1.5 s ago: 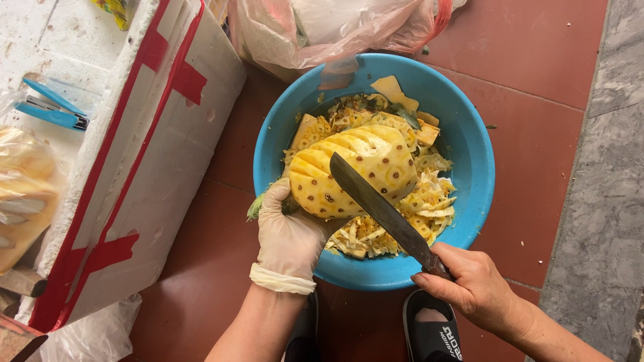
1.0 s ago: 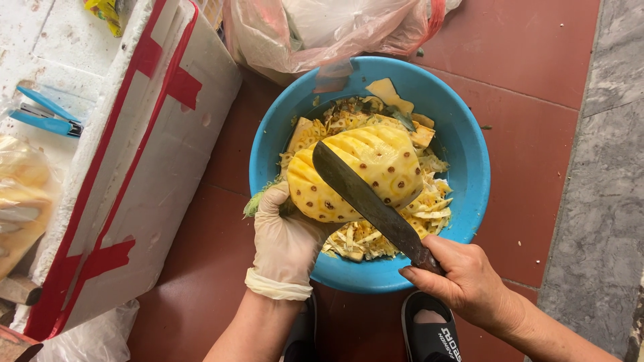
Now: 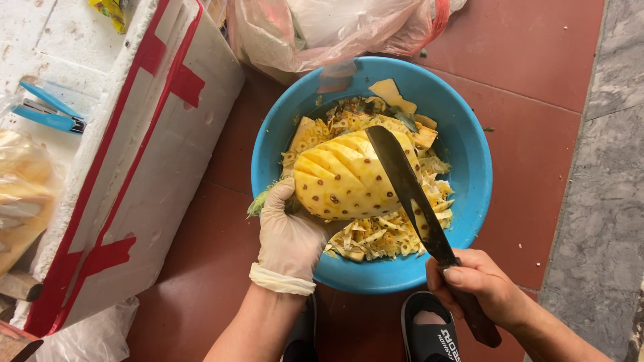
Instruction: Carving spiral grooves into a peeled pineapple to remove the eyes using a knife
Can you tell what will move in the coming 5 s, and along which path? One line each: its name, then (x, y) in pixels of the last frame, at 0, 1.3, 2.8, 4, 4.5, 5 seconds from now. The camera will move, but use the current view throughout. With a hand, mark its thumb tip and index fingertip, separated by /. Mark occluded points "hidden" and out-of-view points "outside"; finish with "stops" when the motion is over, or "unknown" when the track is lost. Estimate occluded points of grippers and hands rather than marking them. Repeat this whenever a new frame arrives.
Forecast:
peeled yellow pineapple: (354, 173) (358, 164) (334, 158) (367, 158) (372, 164) (371, 165)
long dark knife with wooden handle: (431, 233) (420, 216) (410, 229) (389, 220) (418, 220) (416, 222)
left hand: (297, 183)/(305, 164) (295, 182)/(307, 152) (280, 176)/(272, 163) (308, 182)/(317, 154) (313, 179)/(321, 159) (309, 178)/(312, 159)
right hand: (444, 273)/(440, 294) (431, 257)/(433, 282) (427, 277)/(428, 278) (401, 259)/(425, 263) (430, 252)/(430, 276) (434, 242)/(430, 283)

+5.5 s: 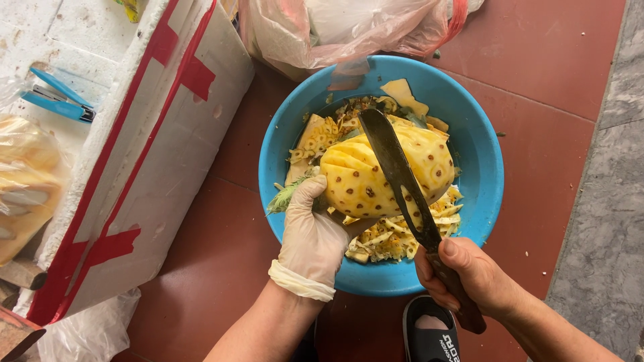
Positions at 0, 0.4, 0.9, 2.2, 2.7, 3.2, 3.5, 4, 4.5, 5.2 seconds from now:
peeled yellow pineapple: (385, 168) (397, 174) (378, 167) (392, 168) (386, 170) (398, 176) (403, 176) (411, 182) (363, 174) (358, 171)
long dark knife with wooden handle: (421, 220) (420, 204) (404, 233) (417, 229) (422, 228) (425, 227) (419, 214) (421, 212) (476, 231) (535, 299)
left hand: (325, 179)/(328, 164) (337, 184)/(346, 168) (328, 176)/(324, 163) (339, 179)/(340, 164) (332, 177)/(334, 164) (341, 181)/(345, 165) (348, 184)/(350, 168) (357, 188)/(362, 170) (318, 184)/(316, 172) (311, 186)/(311, 169)
right hand: (440, 241)/(433, 284) (439, 225)/(428, 266) (418, 271)/(436, 285) (429, 258)/(434, 288) (442, 248)/(442, 289) (448, 248)/(442, 288) (440, 235)/(443, 280) (435, 227)/(440, 277) (473, 223)/(480, 252) (554, 332)/(563, 341)

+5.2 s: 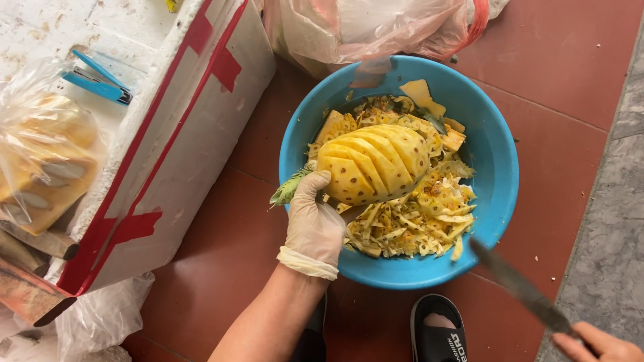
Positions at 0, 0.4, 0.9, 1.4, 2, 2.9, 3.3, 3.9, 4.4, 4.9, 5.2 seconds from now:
peeled yellow pineapple: (372, 165) (390, 176) (396, 178) (399, 178) (411, 179) (410, 182) (419, 186) (419, 189) (380, 167) (359, 156) (366, 168)
long dark knife with wooden handle: (538, 304) (403, 232) (403, 231) (404, 231) (406, 218) (432, 233) (427, 227) (425, 227) (407, 256) (482, 238) (428, 223)
left hand: (327, 177)/(325, 161) (356, 186)/(351, 173) (356, 182)/(359, 178) (356, 186)/(357, 182) (375, 192)/(357, 162) (364, 192)/(361, 182) (369, 202)/(359, 195) (387, 199)/(382, 193) (336, 181)/(331, 172) (308, 183)/(306, 166) (312, 192)/(327, 161)
right hand: (557, 337)/(566, 346) (426, 272)/(448, 282) (424, 270)/(446, 282) (425, 268)/(448, 284) (421, 252)/(444, 271) (453, 257)/(453, 297) (444, 247)/(453, 294) (439, 244)/(435, 287) (426, 291)/(437, 313) (489, 261)/(474, 287) (448, 265)/(470, 276)

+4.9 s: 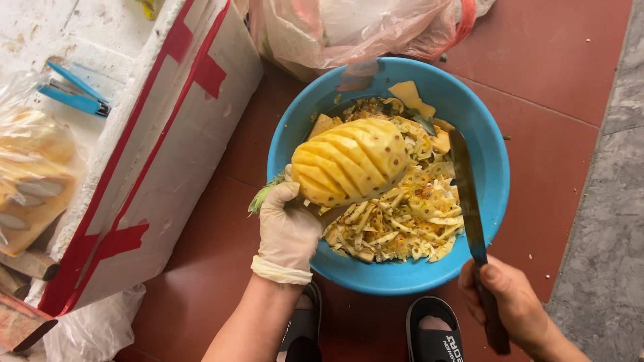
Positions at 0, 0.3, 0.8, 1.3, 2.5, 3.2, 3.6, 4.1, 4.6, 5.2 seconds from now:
peeled yellow pineapple: (348, 163) (355, 175) (357, 176) (357, 177) (378, 156) (382, 169) (396, 183) (383, 182) (384, 175) (351, 173)
long dark knife with wooden handle: (476, 241) (421, 228) (420, 230) (418, 232) (465, 209) (458, 211) (459, 204) (453, 211) (458, 228) (435, 224)
left hand: (297, 193)/(294, 175) (301, 202)/(316, 169) (300, 206)/(315, 169) (301, 211)/(316, 166) (318, 179)/(336, 136) (321, 185)/(343, 153) (333, 194)/(342, 164) (326, 195)/(337, 170) (320, 190)/(337, 163) (291, 179)/(301, 166)
right hand: (483, 265)/(470, 292) (442, 270)/(465, 280) (443, 271)/(463, 282) (441, 273)/(461, 278) (492, 239)/(474, 275) (482, 238)/(475, 279) (479, 228)/(466, 266) (468, 250)/(458, 263) (475, 219)/(465, 265) (447, 269)/(453, 283)

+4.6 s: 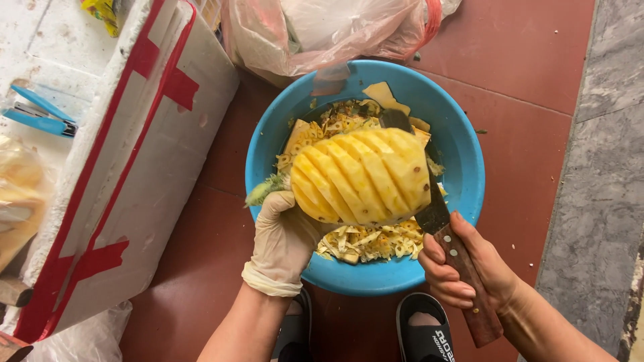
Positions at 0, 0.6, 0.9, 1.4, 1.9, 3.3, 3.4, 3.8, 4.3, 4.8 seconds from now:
peeled yellow pineapple: (359, 176) (328, 176) (321, 176) (316, 176) (338, 184) (342, 178) (340, 174) (345, 184) (420, 196) (363, 188)
long dark knife with wooden handle: (437, 223) (413, 221) (391, 220) (383, 226) (425, 221) (453, 187) (448, 176) (453, 169) (462, 171) (444, 211)
left hand: (296, 195)/(313, 167) (267, 185)/(278, 172) (261, 185)/(271, 167) (257, 191)/(268, 177) (278, 193)/(292, 171) (281, 184)/(286, 166) (282, 179)/(285, 165) (292, 179)/(297, 166) (367, 220)/(344, 174) (336, 188)/(317, 165)
right hand: (452, 213)/(444, 259) (427, 264)/(434, 278) (412, 263)/(437, 279) (409, 276)/(423, 286) (440, 260)/(442, 297) (476, 218)/(451, 256) (448, 199)/(442, 230) (454, 188)/(431, 203) (458, 193)/(446, 204) (440, 216)/(427, 240)

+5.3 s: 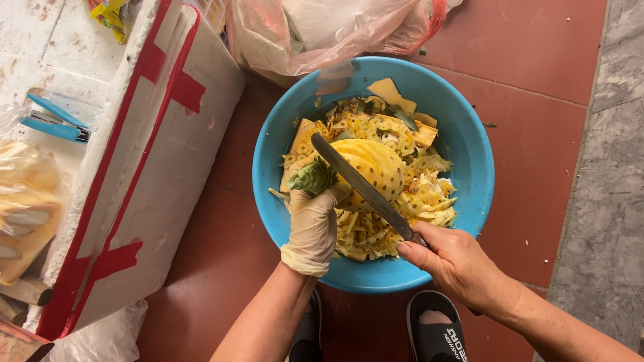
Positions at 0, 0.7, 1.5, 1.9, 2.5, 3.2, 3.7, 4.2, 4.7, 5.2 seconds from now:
peeled yellow pineapple: (362, 174) (380, 182) (381, 188) (393, 200) (370, 176) (369, 168) (371, 163) (380, 157) (379, 163) (385, 164)
long dark knife with wooden handle: (387, 211) (390, 201) (421, 226) (418, 215) (385, 237) (383, 227) (385, 218) (386, 202) (417, 216) (416, 211)
left hand: (342, 188)/(328, 159) (370, 208)/(341, 167) (357, 204)/(333, 169) (377, 215)/(349, 179) (338, 187)/(315, 172) (335, 181)/(316, 166) (342, 183)/(317, 163) (358, 192)/(328, 160) (344, 190)/(330, 183) (352, 189)/(334, 167)
right hand: (402, 244)/(425, 258) (403, 235)/(423, 265) (444, 248)/(440, 294) (438, 229)/(435, 274) (397, 276)/(420, 290) (397, 269)/(424, 281) (400, 257)/(424, 272) (401, 246)/(422, 263) (434, 240)/(431, 280) (435, 235)/(430, 271)

